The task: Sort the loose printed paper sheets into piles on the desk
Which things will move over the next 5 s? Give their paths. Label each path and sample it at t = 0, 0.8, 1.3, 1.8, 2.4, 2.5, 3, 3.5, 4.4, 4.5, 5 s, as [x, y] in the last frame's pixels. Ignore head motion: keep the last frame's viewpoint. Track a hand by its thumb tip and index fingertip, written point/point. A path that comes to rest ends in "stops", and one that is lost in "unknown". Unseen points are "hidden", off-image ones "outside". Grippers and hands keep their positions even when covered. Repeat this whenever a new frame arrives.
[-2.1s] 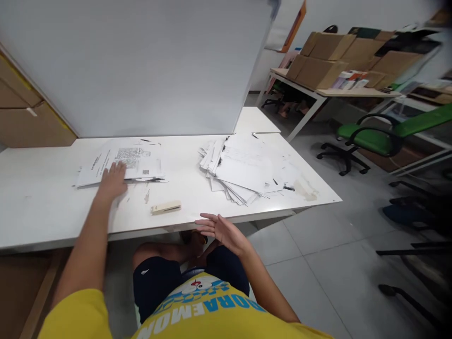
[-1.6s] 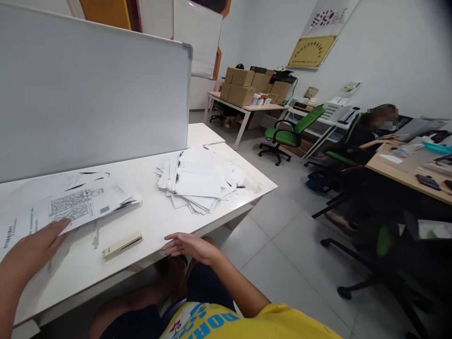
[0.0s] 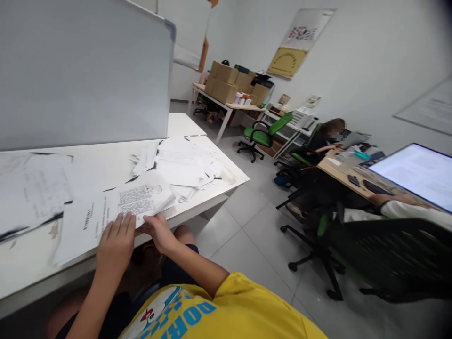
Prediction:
printed paper set with QR code: [117, 212] [132, 232] [135, 235] [132, 241] [132, 257] [135, 254] [138, 255] [135, 253] [147, 250] [152, 250] [175, 213]
left hand: [134, 232]/[139, 211] [93, 268]/[93, 257] [90, 265]/[94, 249] [93, 271]/[80, 254] [92, 289]/[102, 273] [99, 288]/[112, 273] [81, 293]/[73, 282] [89, 280]/[85, 275] [107, 260]/[103, 253] [111, 257]/[106, 251] [99, 228]/[84, 214]
right hand: [143, 215]/[144, 213] [160, 234]/[159, 228] [166, 231]/[167, 221] [176, 225]/[171, 220] [182, 224]/[174, 225] [185, 223]/[174, 226] [186, 225]/[184, 220] [181, 224]/[178, 223] [165, 258]/[164, 243] [170, 256]/[172, 237] [182, 232]/[190, 218]

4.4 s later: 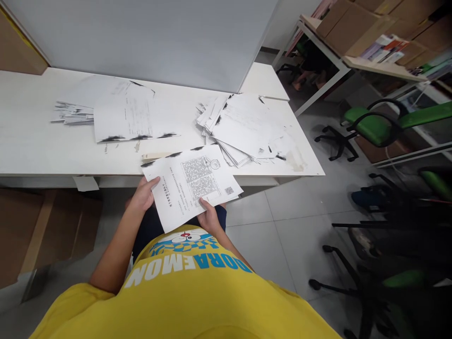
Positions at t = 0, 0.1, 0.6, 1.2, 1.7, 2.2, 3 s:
printed paper set with QR code: [191, 185] [194, 186] [223, 166] [217, 171] [199, 173] [197, 172] [209, 170]
cream stapler: [155, 157] [155, 157] [155, 157] [167, 157] hidden hidden hidden
left hand: [162, 177]/[159, 172] [165, 177]/[162, 172] [162, 151]/[154, 136] [166, 150]/[168, 142] [164, 148]/[165, 138] [162, 151]/[162, 143] [169, 154]/[171, 145]
right hand: [201, 198]/[202, 187] [205, 199]/[210, 186] [222, 186]/[233, 178] [216, 187]/[225, 180] [203, 185]/[211, 175] [202, 184]/[206, 174] [208, 186]/[216, 177]

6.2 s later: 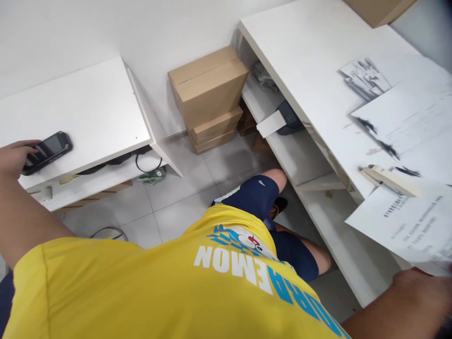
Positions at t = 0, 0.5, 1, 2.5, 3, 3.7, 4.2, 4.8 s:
printed paper set with QR code: hidden outside outside [451, 238] outside outside stops
faintly printed paper set with black smudges: [413, 118] [413, 118] [413, 118] [413, 118] [413, 118] [445, 87] outside outside
cream stapler: [391, 181] [391, 181] [391, 181] [420, 168] [416, 164] [404, 155] [404, 155] [405, 162]

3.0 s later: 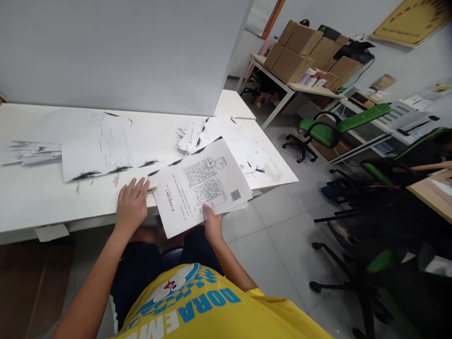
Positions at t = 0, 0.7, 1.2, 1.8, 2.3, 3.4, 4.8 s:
printed paper set with QR code: [201, 186] [218, 146] [218, 146] [218, 146] [218, 146] [218, 146] hidden
faintly printed paper set with black smudges: [105, 149] [107, 146] [111, 147] [156, 178] [205, 166] [193, 190] [216, 147]
cream stapler: [150, 187] [140, 191] [140, 191] [147, 189] [154, 187] [153, 188] [150, 191]
left hand: [144, 197]/[151, 180] [102, 175]/[87, 157] [99, 168]/[95, 172] [155, 207]/[156, 205] [154, 192]/[159, 179] [152, 190]/[158, 180] [150, 193]/[153, 179]
right hand: [206, 204]/[210, 196] [218, 150]/[210, 153] [183, 178]/[178, 176] [169, 184]/[172, 184] [203, 191]/[204, 197] [196, 208]/[194, 205] [222, 159]/[220, 155]

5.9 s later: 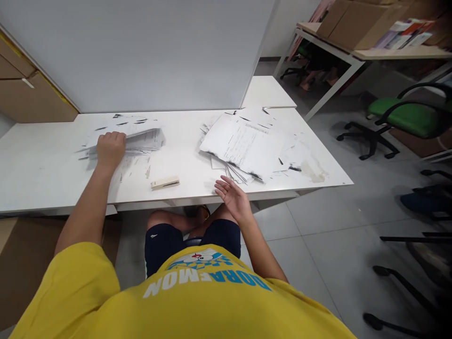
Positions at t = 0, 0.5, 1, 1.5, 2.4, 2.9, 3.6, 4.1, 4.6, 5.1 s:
white paper set with faint text band: [127, 135] [170, 166] [182, 147] [208, 158] [222, 168] [220, 169] [233, 185] [219, 169] [229, 161] [232, 166]
left hand: [127, 137]/[126, 142] [175, 186]/[181, 180] [149, 172]/[151, 156] [179, 164]/[176, 162] [197, 166]/[193, 159] [193, 167]/[184, 164] [204, 186]/[194, 167] [195, 166]/[184, 158] [205, 177]/[202, 167] [208, 176]/[203, 169]
right hand: [230, 182]/[223, 178] [181, 166]/[182, 164] [212, 171]/[211, 163] [248, 169]/[251, 163] [254, 175]/[253, 172] [256, 173]/[256, 169] [259, 188]/[250, 182] [254, 175]/[252, 175] [261, 171]/[260, 173] [255, 184]/[243, 178]

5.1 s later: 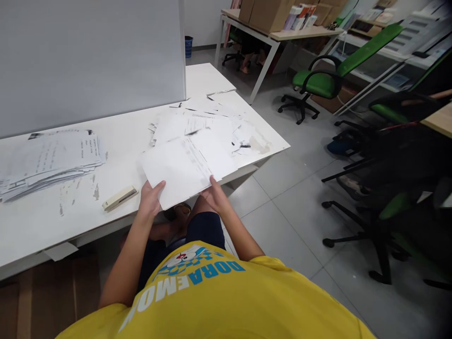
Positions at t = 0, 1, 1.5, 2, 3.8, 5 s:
white paper set with faint text band: [187, 165] [177, 189] [171, 189] [173, 180] [193, 147] [193, 147]
paper set with lines of text: [55, 155] [55, 155] [55, 155] [55, 155] [158, 182] [165, 187]
cream stapler: [120, 199] [130, 197] [129, 197] [129, 200] [108, 211] [108, 211]
left hand: [165, 181]/[161, 176] [129, 194]/[129, 182] [134, 197]/[135, 184] [135, 199]/[135, 186] [156, 208]/[142, 192] [144, 199]/[116, 190]
right hand: [210, 176]/[201, 173] [172, 204]/[174, 211] [169, 209]/[172, 218] [185, 196]/[191, 188] [171, 188]/[170, 178] [186, 174]/[187, 171]

